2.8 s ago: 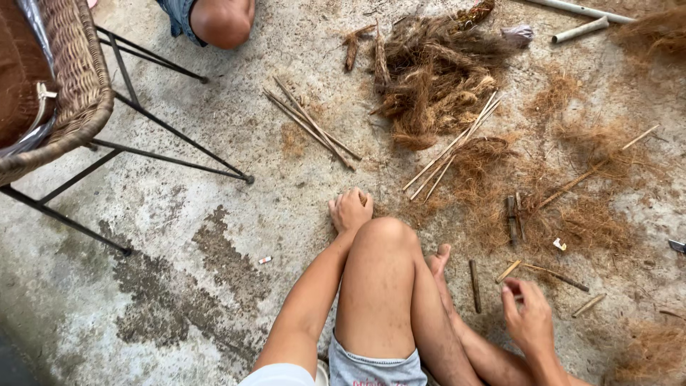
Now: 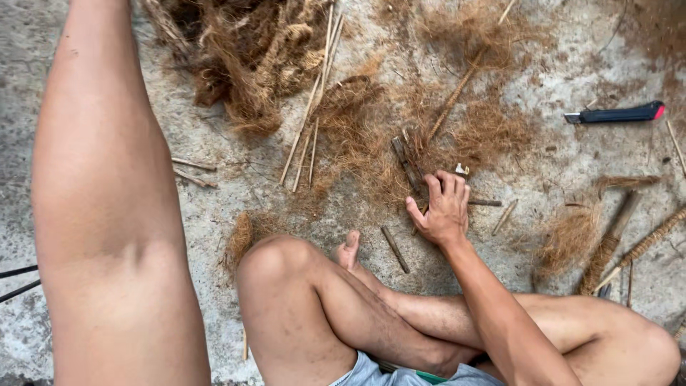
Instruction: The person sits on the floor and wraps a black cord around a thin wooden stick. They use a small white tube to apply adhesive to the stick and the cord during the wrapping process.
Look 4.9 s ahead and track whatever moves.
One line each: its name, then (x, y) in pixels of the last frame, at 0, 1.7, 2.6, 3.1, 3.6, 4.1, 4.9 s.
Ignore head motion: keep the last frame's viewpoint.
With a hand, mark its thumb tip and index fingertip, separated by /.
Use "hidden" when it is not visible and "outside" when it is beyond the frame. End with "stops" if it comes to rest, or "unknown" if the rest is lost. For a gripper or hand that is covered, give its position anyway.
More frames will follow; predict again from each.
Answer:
large black thread spool with blue base: hidden hidden (71, 119) (94, 110) (85, 78) (284, 191) (596, 279)
short grey pipe piece: hidden hidden (336, 136) (68, 127) (124, 143) (224, 172) (492, 334)
left hand: outside (378, 134)/(377, 127) (348, 122)/(337, 133) (99, 92)/(46, 118) (76, 57)/(45, 69) (292, 165)/(261, 125) (519, 328)/(528, 290)
right hand: (408, 202)/(427, 178) (425, 211)/(442, 194) (426, 204)/(434, 191) (428, 198)/(438, 186) (418, 192)/(429, 178) (436, 206)/(450, 181) (562, 314)/(539, 267)

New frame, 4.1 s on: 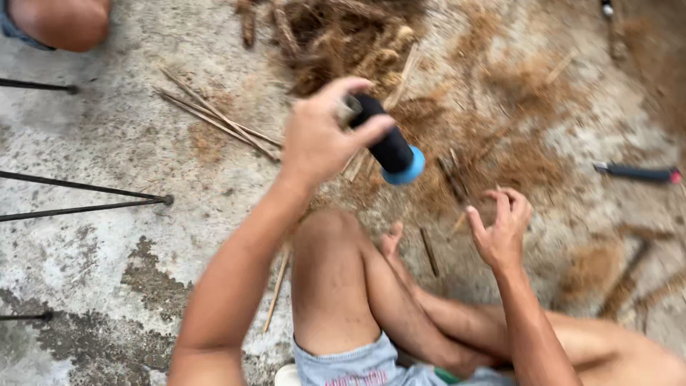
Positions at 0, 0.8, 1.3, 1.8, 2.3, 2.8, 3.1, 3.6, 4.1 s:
large black thread spool with blue base: (384, 137) (611, 268) (642, 295) (626, 312) (628, 323) (608, 325) (560, 299) (467, 262) (479, 264)
short grey pipe piece: (348, 107) (503, 277) (479, 234) (466, 208) (475, 253) (454, 227) (455, 235) (480, 218) (474, 261)
left hand: (383, 126)/(364, 92) (537, 309)/(545, 286) (505, 240)/(477, 251) (487, 217)/(471, 227) (499, 244)/(480, 257) (479, 219)/(461, 236) (478, 224)/(457, 239) (506, 221)/(474, 232) (499, 209)/(494, 231)
right hand: (464, 214)/(482, 195) (576, 302)/(558, 267) (610, 318)/(579, 279) (589, 321)/(577, 280) (582, 322)/(596, 290) (543, 319)/(566, 295) (517, 291)/(541, 269) (458, 269)/(463, 241) (475, 290)/(491, 255)

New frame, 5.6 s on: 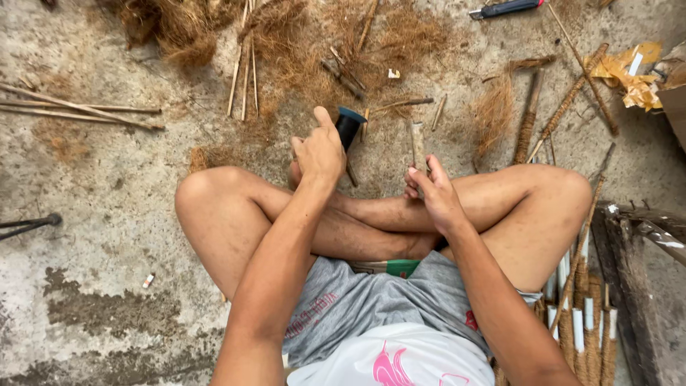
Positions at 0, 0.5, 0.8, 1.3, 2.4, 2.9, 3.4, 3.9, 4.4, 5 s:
large black thread spool with blue base: (346, 127) (347, 117) (349, 130) (377, 152) (381, 166) stops
short grey pipe piece: (419, 150) (410, 152) (407, 157) (404, 151) outside outside (433, 13) (438, 16) stops
small white tube wound with black thread: hidden hidden hidden outside hidden hidden outside outside (409, 102) hidden
left hand: (334, 147)/(316, 120) (355, 135)/(323, 117) (363, 130)/(323, 109) (393, 162)/(360, 132) outside unknown
right hand: (409, 169)/(412, 165) (402, 170)/(404, 168) (400, 174)/(403, 173) (397, 168)/(398, 167) (442, 14)/outside (442, 15)/outside (438, 32)/(448, 11) (435, 58)/(448, 22) (415, 84)/(415, 82) (487, 113)/(477, 118)

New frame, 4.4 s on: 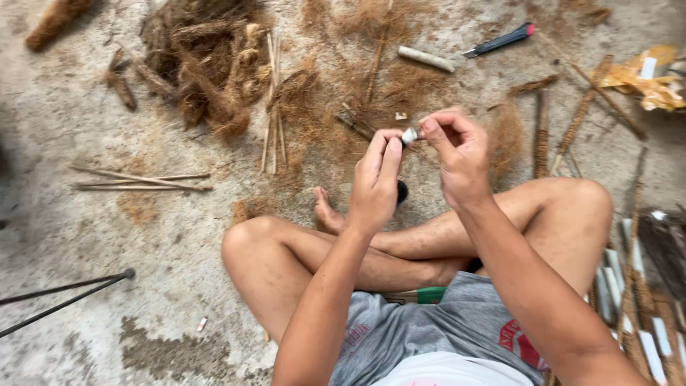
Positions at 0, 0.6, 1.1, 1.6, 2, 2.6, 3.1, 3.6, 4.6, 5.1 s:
small white tube wound with black thread: (406, 138) hidden hidden hidden (330, 205) (379, 196) hidden hidden hidden hidden
thin wooden stick with coconut fiber: (240, 212) (240, 212) (240, 212) (240, 212) (240, 212) (242, 208) (177, 136) (372, 47) (361, 119) (354, 121)
left hand: (394, 142)/(403, 142) (451, 189)/(453, 175) (442, 160)/(446, 147) (350, 131)/(353, 129) (263, 201)/(267, 194) (246, 237)/(242, 237) (201, 186)/(192, 175) (369, 124)/(374, 113) (389, 106)/(373, 97) (371, 91)/(373, 119)
right hand: (423, 121)/(424, 119) (493, 136)/(486, 141) (464, 157)/(460, 157) (369, 138)/(372, 139) (358, 153)/(360, 157) (403, 147)/(404, 154) (365, 117)/(366, 119) (384, 62)/(382, 60) (359, 128)/(358, 108) (354, 129)/(353, 125)

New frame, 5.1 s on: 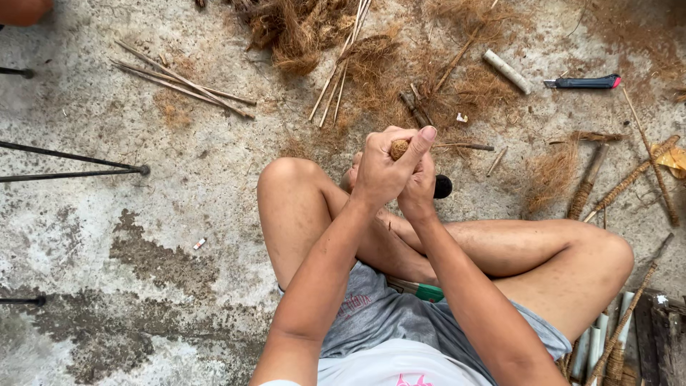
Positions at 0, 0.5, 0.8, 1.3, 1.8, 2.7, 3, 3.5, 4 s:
thin wooden stick with coconut fiber: (400, 150) (399, 155) (417, 159) (429, 154) (448, 147) (465, 187) (467, 181) (460, 172) (454, 161)
left hand: (432, 136)/(421, 158) (428, 138)/(415, 149) (415, 145)/(423, 162) (446, 155)/(437, 145) (462, 144)/(449, 151) (491, 197)/(480, 195) (495, 189)/(491, 168) (483, 177)/(477, 159) (471, 162)/(461, 150)
right hand: (395, 156)/(395, 151) (400, 160)/(400, 154) (404, 163)/(406, 160) (425, 158)/(419, 161) (489, 140)/(490, 140) (481, 161)/(476, 149) (486, 157)/(487, 146) (482, 155)/(484, 148) (481, 151)/(483, 146)

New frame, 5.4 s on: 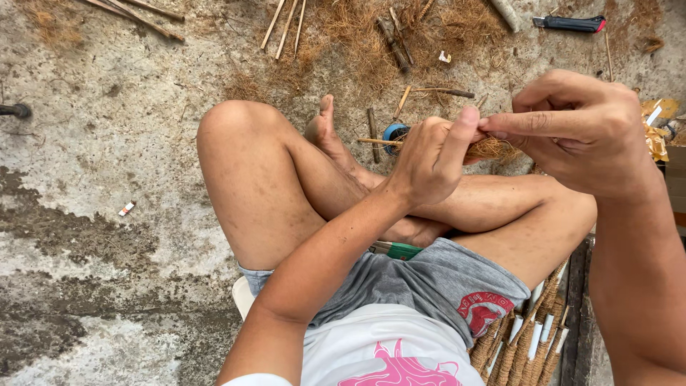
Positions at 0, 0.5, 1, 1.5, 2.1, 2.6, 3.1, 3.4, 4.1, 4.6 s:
thin wooden stick with coconut fiber: (461, 148) (442, 117) (437, 153) (459, 164) (451, 157) (437, 83) (451, 136) (448, 125) (448, 106) (446, 109)
left hand: (468, 114)/(462, 157) (442, 87)/(470, 104) (504, 152)/(489, 168) (509, 156)/(512, 176) (493, 148)/(503, 165) (442, 47)/(472, 59) (492, 132)/(496, 145) (485, 104)/(498, 120) (510, 114)/(489, 81) (491, 67)/(465, 127)
right hand: (498, 128)/(490, 116) (485, 134)/(487, 123) (504, 166)/(505, 156) (515, 156)/(510, 147) (497, 121)/(505, 112) (498, 132)/(504, 138) (489, 105)/(538, 94) (521, 92)/(559, 110) (498, 124)/(501, 147) (497, 128)/(512, 157)

